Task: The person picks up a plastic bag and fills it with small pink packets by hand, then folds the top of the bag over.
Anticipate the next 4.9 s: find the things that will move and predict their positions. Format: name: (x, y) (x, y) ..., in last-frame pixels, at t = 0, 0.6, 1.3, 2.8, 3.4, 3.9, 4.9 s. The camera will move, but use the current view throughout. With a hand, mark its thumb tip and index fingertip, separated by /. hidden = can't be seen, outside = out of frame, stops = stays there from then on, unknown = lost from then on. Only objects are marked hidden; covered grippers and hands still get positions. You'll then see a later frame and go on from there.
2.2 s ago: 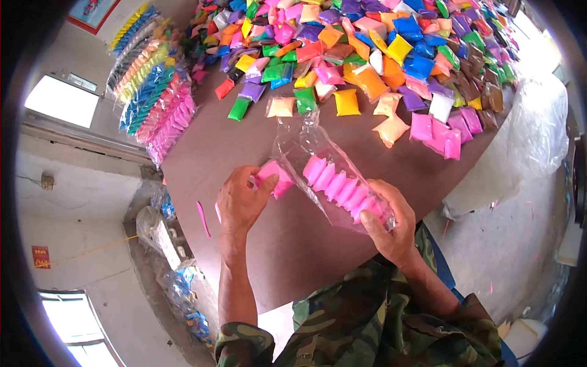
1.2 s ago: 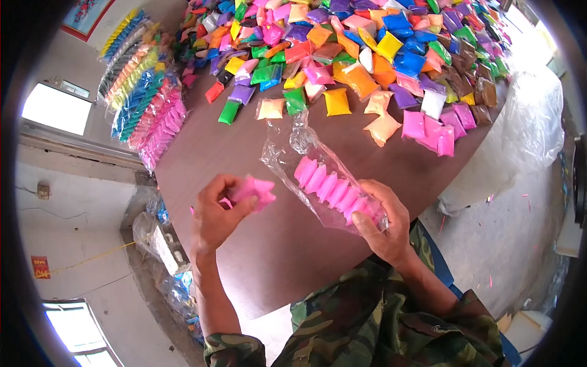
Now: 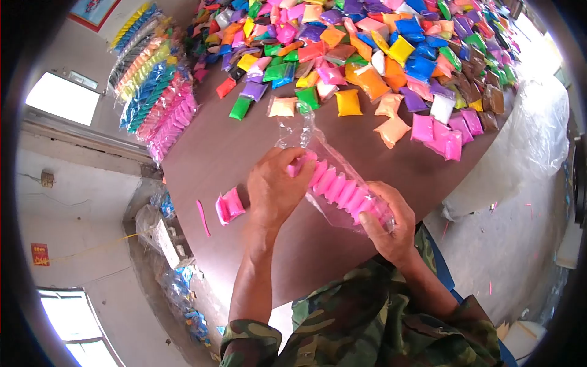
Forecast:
clear plastic bag of pink packets: (338, 183) (328, 179) (330, 179) (331, 181) (335, 187) (330, 184) (316, 167)
small bunch of pink packets: (229, 206) (229, 206) (231, 204) (288, 142) (295, 163) (291, 156) hidden
left hand: (311, 164)/(299, 150) (215, 214)/(216, 197) (225, 204)/(219, 202) (287, 149)/(273, 138) (289, 164)/(287, 147) (264, 151)/(257, 147) (266, 149)/(268, 151)
right hand: (361, 215)/(372, 187) (361, 215)/(372, 186) (362, 215)/(373, 187) (360, 217)/(374, 188) (362, 217)/(373, 189) (363, 217)/(373, 189) (292, 200)/(268, 176)

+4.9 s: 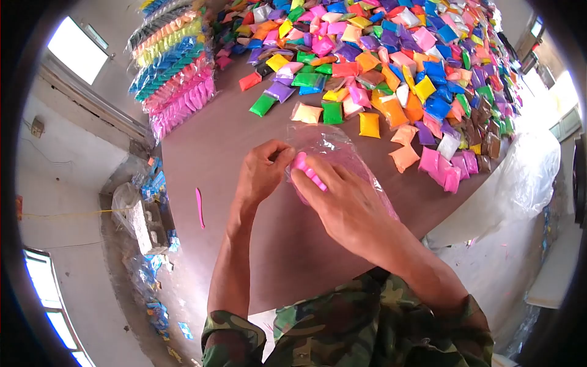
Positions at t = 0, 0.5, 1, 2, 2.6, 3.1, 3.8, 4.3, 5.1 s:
clear plastic bag of pink packets: (341, 176) (347, 197) (343, 196) (352, 185) (348, 190) (345, 196) (317, 217) (312, 217) (318, 215)
left hand: (290, 150)/(289, 152) (287, 152)/(286, 156) (286, 154)/(289, 157) (286, 154)/(291, 157) (301, 218)/(281, 154) (299, 201)/(285, 183) (245, 231)/(228, 212) (269, 239)/(246, 219) (313, 238)/(300, 202)
right hand: (319, 202)/(304, 175) (305, 172)/(301, 165) (303, 173)/(297, 171) (315, 185)/(312, 180) (378, 249)/(405, 202) (384, 228)/(390, 199) (370, 228)/(383, 198) (363, 228)/(371, 203) (335, 236)/(338, 207)

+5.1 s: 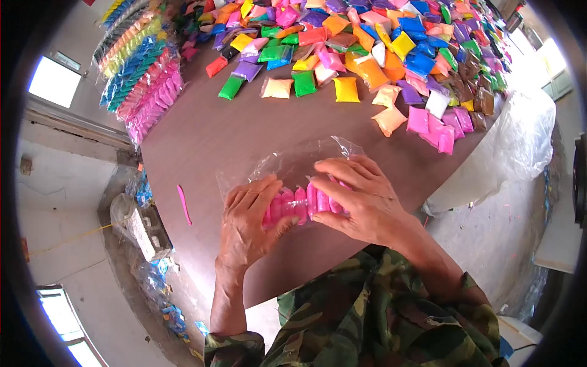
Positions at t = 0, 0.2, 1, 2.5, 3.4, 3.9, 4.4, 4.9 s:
clear plastic bag of pink packets: (298, 195) (294, 195) (292, 210) (307, 212) (298, 205) stops
left hand: (297, 221)/(277, 183) (289, 210)/(280, 184) (286, 201)/(280, 203) (284, 201)/(280, 209) (286, 198)/(275, 215) (219, 194)/(228, 193) (243, 205)/(239, 201) (241, 212)/(240, 215)
right hand: (320, 216)/(318, 184) (307, 205)/(307, 189) (301, 195)/(304, 194) (335, 187)/(337, 186) (295, 213)/(295, 207) (287, 232)/(279, 213) (284, 241)/(278, 213) (285, 241)/(278, 214)

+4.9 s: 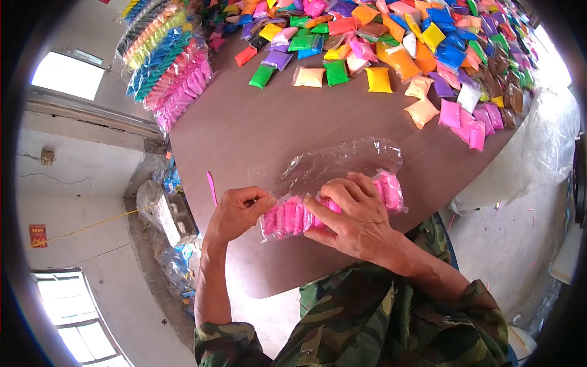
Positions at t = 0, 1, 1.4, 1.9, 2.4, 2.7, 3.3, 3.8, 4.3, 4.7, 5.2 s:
clear plastic bag of pink packets: (326, 197) (326, 198) (326, 204) (327, 206) (327, 206) (327, 206) (326, 210) (328, 210) (334, 206) (337, 207) (341, 208)
left hand: (271, 200)/(269, 203) (265, 183)/(260, 172) (260, 215)/(262, 207) (267, 227)/(265, 220) (268, 223)/(271, 213) (268, 233)/(274, 218) (269, 240)/(279, 224) (306, 241)/(287, 221) (305, 236)/(296, 214) stops
right hand: (314, 231)/(309, 203) (315, 240)/(310, 206) (317, 234)/(311, 207) (316, 234)/(312, 208) (316, 235)/(311, 208) (317, 235)/(312, 207) (318, 232)/(314, 186) (320, 229)/(320, 198) (332, 221)/(323, 196) (342, 207)/(328, 192) (369, 182)/(367, 160)

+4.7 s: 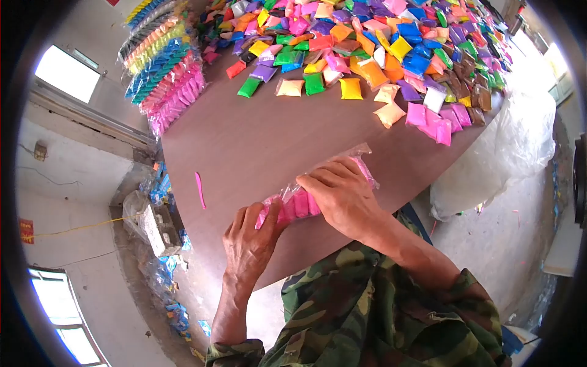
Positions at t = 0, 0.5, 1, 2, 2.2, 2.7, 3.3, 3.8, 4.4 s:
clear plastic bag of pink packets: (312, 195) (315, 194) (314, 193) (316, 194) (316, 195) (312, 199) (320, 195) (319, 212) (305, 197)
left hand: (283, 224)/(276, 202) (283, 224)/(277, 203) (282, 223)/(275, 203) (280, 223)/(273, 205) (280, 223)/(273, 206) (284, 230)/(278, 208) (290, 228)/(287, 208) (295, 235)/(291, 238) (283, 227)/(291, 226)
right hand: (316, 193)/(303, 178) (339, 169)/(336, 148) (344, 171)/(347, 168) (352, 201)/(353, 179) (354, 203)/(353, 183) (355, 203)/(353, 184) (355, 194)/(356, 176) (335, 162)/(333, 145) (334, 130)/(320, 135)

